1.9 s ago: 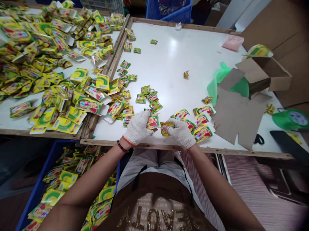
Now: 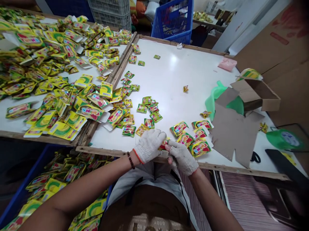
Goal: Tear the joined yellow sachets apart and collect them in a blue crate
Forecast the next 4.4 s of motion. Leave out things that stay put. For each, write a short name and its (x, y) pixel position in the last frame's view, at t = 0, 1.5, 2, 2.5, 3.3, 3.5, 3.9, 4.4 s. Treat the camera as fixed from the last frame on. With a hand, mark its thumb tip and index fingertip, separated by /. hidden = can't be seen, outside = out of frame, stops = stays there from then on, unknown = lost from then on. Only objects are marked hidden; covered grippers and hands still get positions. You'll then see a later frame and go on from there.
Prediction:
bunch of small yellow and green sachets: hidden (146, 139) (157, 138) (154, 140) (158, 137) (156, 138) (156, 137) hidden
yellow-green printed packet box: (116, 117) (116, 117) (116, 117) (135, 128) (146, 137) (147, 139) (152, 139) (155, 141)
left hand: (160, 146)/(163, 139) (145, 138)/(141, 140) (90, 110)/(93, 105) (128, 117)/(124, 114) (148, 142)/(146, 130) (147, 145)/(148, 133) (150, 145)/(149, 132) (157, 149)/(154, 135)
right hand: (166, 146)/(163, 147) (149, 137)/(147, 133) (158, 136)/(158, 134) (158, 138)/(156, 136) (160, 135)/(159, 133) (157, 135)/(155, 133) (158, 136)/(154, 134) (156, 137)/(156, 145)

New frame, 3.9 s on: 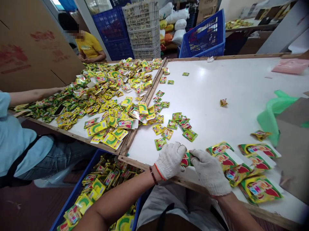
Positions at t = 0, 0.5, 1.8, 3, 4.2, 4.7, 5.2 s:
yellow-green printed packet box: (185, 160) (189, 163) (200, 164) stops
bunch of small yellow and green sachets: hidden hidden (169, 139) (176, 132) (190, 149) (187, 150) hidden
yellow-green printed packet box: hidden hidden hidden hidden (173, 147) (175, 151) (180, 151)
left hand: (184, 167)/(182, 151) (193, 173)/(188, 155) unknown
right hand: (193, 157)/(188, 155) (191, 159)/(192, 168) (176, 140)/(174, 141) (178, 128)/(175, 130) (192, 147)/(191, 146) (189, 151)/(188, 152) (183, 155)/(177, 154)

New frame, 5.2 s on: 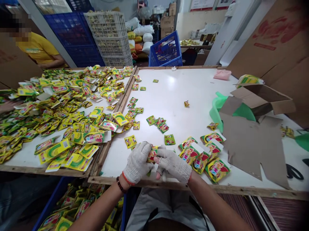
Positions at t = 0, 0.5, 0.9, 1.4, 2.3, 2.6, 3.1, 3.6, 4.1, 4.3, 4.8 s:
yellow-green printed packet box: (154, 155) (148, 148) (146, 148) (142, 148) (145, 148) (145, 148) (149, 140) (147, 139) (152, 139) (151, 136) (186, 140)
left hand: (151, 160)/(153, 148) (139, 141)/(153, 140) (142, 144)/(147, 140) (138, 144)/(145, 140) (148, 145)/(146, 141) (147, 144)/(147, 140) (147, 133)/(151, 133) (144, 133)/(149, 131) (154, 137)/(158, 133) (150, 134)/(158, 131) (158, 135)/(157, 124)
right hand: (155, 158)/(151, 158) (159, 165)/(157, 155) (156, 162)/(154, 152) (156, 167)/(149, 157) (160, 151)/(156, 144) (158, 148)/(153, 142) (160, 146)/(160, 137) (158, 145)/(157, 140) (160, 143)/(158, 140) (158, 147)/(159, 136) (185, 138)/(185, 135)

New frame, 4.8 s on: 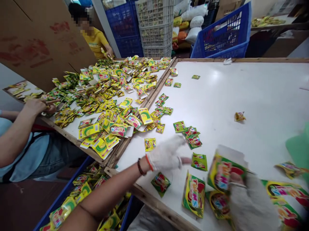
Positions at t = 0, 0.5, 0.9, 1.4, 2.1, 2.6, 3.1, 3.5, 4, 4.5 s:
yellow-green printed packet box: (227, 173) (228, 166) stops
yellow-green printed packet box: hidden (142, 111) (164, 168) (161, 166) (161, 166) (161, 166) (161, 166) (162, 162) (171, 171) (173, 177)
bunch of small yellow and green sachets: hidden hidden hidden hidden (171, 128) (182, 157) (184, 168) (186, 168) (192, 168) (191, 181)
left hand: (186, 156)/(187, 138) (144, 110)/(142, 108) (152, 159)/(152, 153) (154, 126)/(156, 127) (150, 143)/(152, 139) (174, 153)/(178, 150) (179, 164)/(181, 155) (160, 173)/(165, 159) (170, 182)/(174, 169) (171, 189)/(176, 173)
right hand: (230, 175)/(228, 168) (191, 173)/(193, 156) (188, 170)/(185, 160) (165, 147)/(163, 141) (173, 129)/(174, 128) (184, 160)/(183, 158) (187, 164)/(185, 162) (189, 164)/(192, 172) (190, 169)/(189, 166) (190, 183)/(196, 189)

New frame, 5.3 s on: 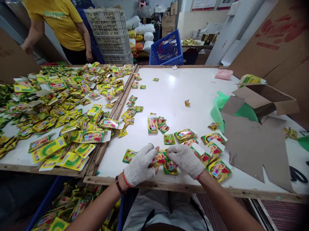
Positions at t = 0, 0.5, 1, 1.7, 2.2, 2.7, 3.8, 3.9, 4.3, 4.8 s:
yellow-green printed packet box: (159, 158) (187, 161) (181, 167) (181, 167) (181, 167) (181, 167) hidden hidden hidden hidden
yellow-green printed packet box: hidden hidden hidden hidden (145, 145) (152, 154) (156, 159) (155, 170) stops
bunch of small yellow and green sachets: hidden hidden (167, 141) (157, 142) (160, 139) (163, 152) hidden hidden hidden hidden
left hand: (155, 165)/(161, 149) (186, 168)/(184, 149) unknown
right hand: (169, 156)/(168, 160) (188, 134)/(183, 136) (169, 142)/(166, 137) (158, 143)/(155, 134) (159, 140)/(159, 137) (163, 152)/(162, 152) (162, 165)/(155, 167) (163, 166)/(153, 162) (165, 161)/(163, 156) (159, 163)/(155, 159)

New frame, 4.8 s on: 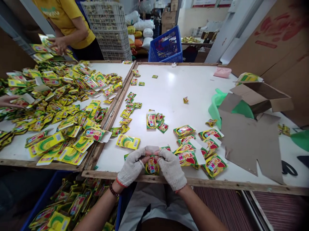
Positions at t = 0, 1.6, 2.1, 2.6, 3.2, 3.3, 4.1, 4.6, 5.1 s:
yellow-green printed packet box: (164, 158) (164, 158) (164, 158) (153, 165) (151, 166) (150, 167) (152, 171) (172, 152) (196, 156)
yellow-green printed packet box: (152, 164) (151, 167) (181, 157) hidden hidden hidden hidden hidden hidden
yellow-green printed packet box: hidden hidden hidden hidden hidden hidden (165, 152) (165, 152) (159, 166)
left hand: (150, 157)/(152, 154) (144, 171)/(154, 165) (121, 172)/(125, 161) (151, 163)/(148, 155) (148, 155)/(149, 149) (147, 155)/(149, 153) (144, 164)/(149, 163) (152, 162)/(151, 153) (157, 160)/(156, 154)
right hand: (157, 157)/(153, 153) (161, 170)/(151, 165) (191, 159)/(194, 147) (164, 160)/(165, 153) (157, 153)/(154, 148) (156, 154)/(152, 151) (163, 166)/(154, 160) (181, 150)/(175, 142) (168, 157)/(166, 154)

